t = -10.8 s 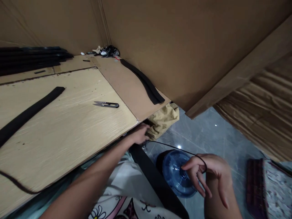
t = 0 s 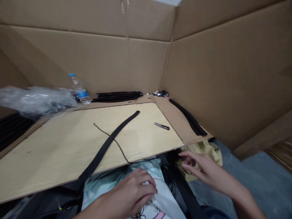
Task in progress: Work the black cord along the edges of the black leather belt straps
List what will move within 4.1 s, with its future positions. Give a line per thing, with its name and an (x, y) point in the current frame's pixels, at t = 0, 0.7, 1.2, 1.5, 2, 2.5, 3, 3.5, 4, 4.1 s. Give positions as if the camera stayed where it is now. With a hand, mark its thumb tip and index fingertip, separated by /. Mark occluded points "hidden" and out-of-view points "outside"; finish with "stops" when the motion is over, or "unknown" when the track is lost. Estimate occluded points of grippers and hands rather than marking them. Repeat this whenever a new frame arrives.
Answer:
black cord: (125, 158) (127, 152) (121, 149) (109, 154) (56, 182) (89, 188) (102, 183) (101, 182) stops
black leather belt strap: (111, 139) (104, 139) (103, 137) (109, 122) (108, 163) (79, 186) (92, 181) (96, 182) (90, 180) (91, 180)
left hand: (153, 197)/(158, 202) (93, 129)/(97, 126) (92, 126)/(93, 128) (59, 123)/(63, 124) (6, 149)/(10, 140) (68, 182)/(80, 183) (88, 174)/(95, 173) (93, 175)/(99, 174) (93, 172)/(98, 166) (93, 171)/(97, 168)
right hand: (185, 167)/(180, 157) (115, 134)/(108, 136) (116, 130)/(108, 133) (116, 125)/(105, 120) (120, 155)/(115, 145) (116, 170)/(104, 162) (110, 170)/(106, 166) (104, 174)/(104, 173) (108, 168)/(111, 173) (107, 170)/(109, 173)

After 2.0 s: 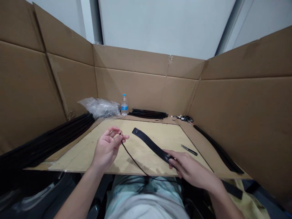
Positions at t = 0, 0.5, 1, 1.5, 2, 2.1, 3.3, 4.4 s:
black cord: (136, 163) (157, 174) (157, 177) (155, 176) (155, 175) (155, 175) (159, 180) (156, 169)
black leather belt strap: (171, 160) (165, 164) (162, 167) (163, 169) (160, 167) (160, 166) (163, 168) (170, 165)
left hand: (124, 135)/(119, 131) (148, 164)/(157, 167) (151, 166)/(155, 167) (153, 168)/(157, 169) (152, 166)/(157, 162) (152, 165)/(156, 164) (152, 168)/(156, 173) (161, 171)/(161, 171)
right hand: (170, 160)/(162, 152) (169, 169)/(159, 161) (163, 169)/(156, 166) (159, 170)/(155, 171) (161, 167)/(159, 173) (160, 168)/(157, 173) (158, 169)/(157, 173) (167, 165)/(167, 168)

